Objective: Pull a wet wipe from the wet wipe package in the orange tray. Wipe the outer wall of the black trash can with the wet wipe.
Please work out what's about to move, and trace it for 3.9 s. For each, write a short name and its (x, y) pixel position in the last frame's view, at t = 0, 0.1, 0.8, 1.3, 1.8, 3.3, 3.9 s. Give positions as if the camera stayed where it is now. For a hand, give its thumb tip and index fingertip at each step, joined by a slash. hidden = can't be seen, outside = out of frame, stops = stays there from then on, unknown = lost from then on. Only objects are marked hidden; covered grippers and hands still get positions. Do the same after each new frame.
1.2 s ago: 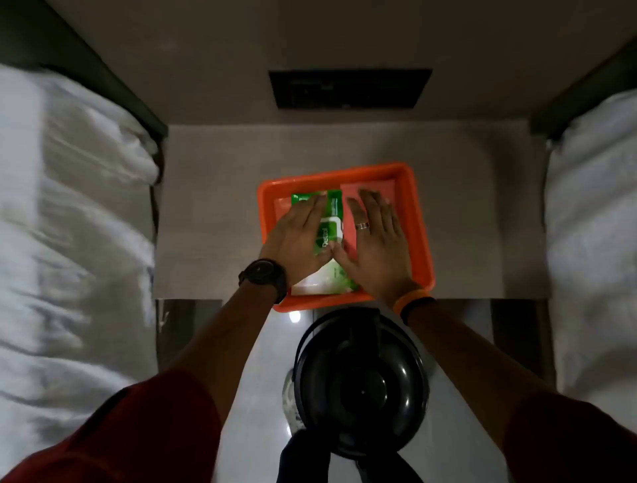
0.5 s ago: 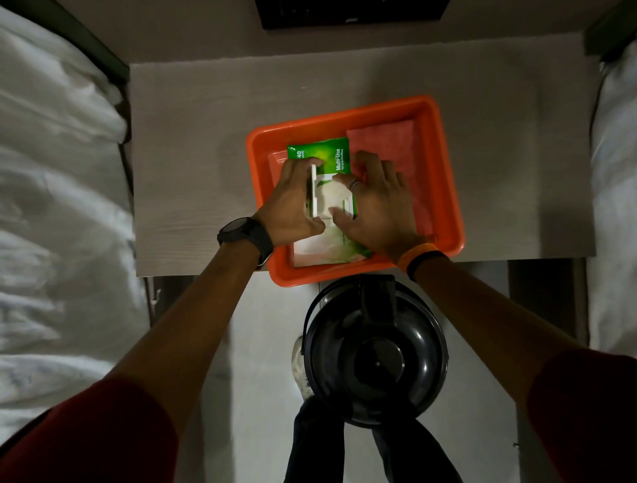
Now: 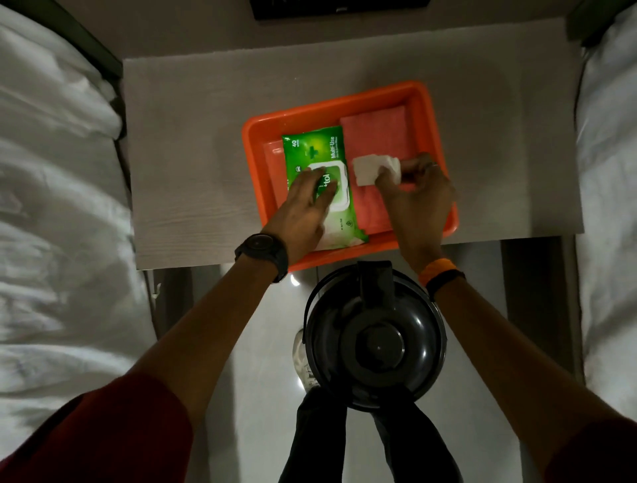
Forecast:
white wet wipe: (375, 169) (386, 180) (482, 333) (462, 345) (393, 323) hidden (438, 311)
black pedal trash can: (374, 337) (374, 337) (374, 337) (353, 343) (373, 348) (386, 362) (384, 355)
left hand: (312, 221)/(331, 177) (309, 219)/(332, 181) (440, 318)/(447, 300) (422, 376)/(427, 347) (377, 389)/(382, 364) (415, 389)/(414, 353) (397, 362)/(399, 338)
right hand: (383, 171)/(391, 172) (396, 186)/(407, 182) (485, 344)/(494, 331) (467, 355)/(462, 343) (393, 355)/(389, 327) (433, 297)/(426, 288) (430, 333)/(425, 313)

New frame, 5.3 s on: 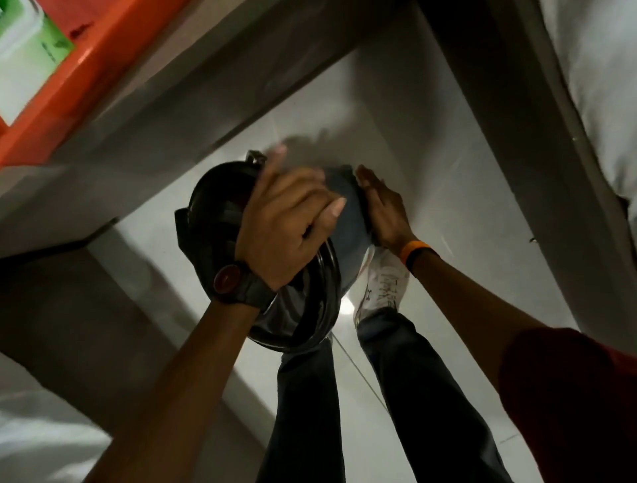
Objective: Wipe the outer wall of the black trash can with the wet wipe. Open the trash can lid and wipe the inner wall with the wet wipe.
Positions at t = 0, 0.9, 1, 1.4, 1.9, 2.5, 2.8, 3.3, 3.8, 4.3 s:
white wet wipe: hidden (331, 170) (356, 147) (309, 184) (346, 181) (336, 195) (382, 180) (391, 181) (382, 171) (370, 157)
black pedal trash can: (284, 249) (296, 229) (291, 229) (282, 226) (290, 241) (292, 237) (289, 232) (300, 232) (304, 196) (250, 227)
left hand: (335, 190)/(323, 198) (250, 123)/(241, 169) (264, 137)/(256, 168) (281, 154)/(257, 195) (235, 136)/(233, 181) (278, 106)/(274, 157) (252, 76)/(260, 128) (335, 102)/(314, 143) (440, 262)/(417, 263) (336, 283)/(292, 209)
right hand: (362, 174)/(359, 167) (345, 207)/(333, 175) (362, 171)/(357, 153) (338, 219)/(329, 186) (351, 213)/(348, 183) (330, 240)/(329, 197) (368, 210)/(379, 188) (389, 188)/(382, 189) (402, 243)/(396, 255) (391, 171)/(383, 155)

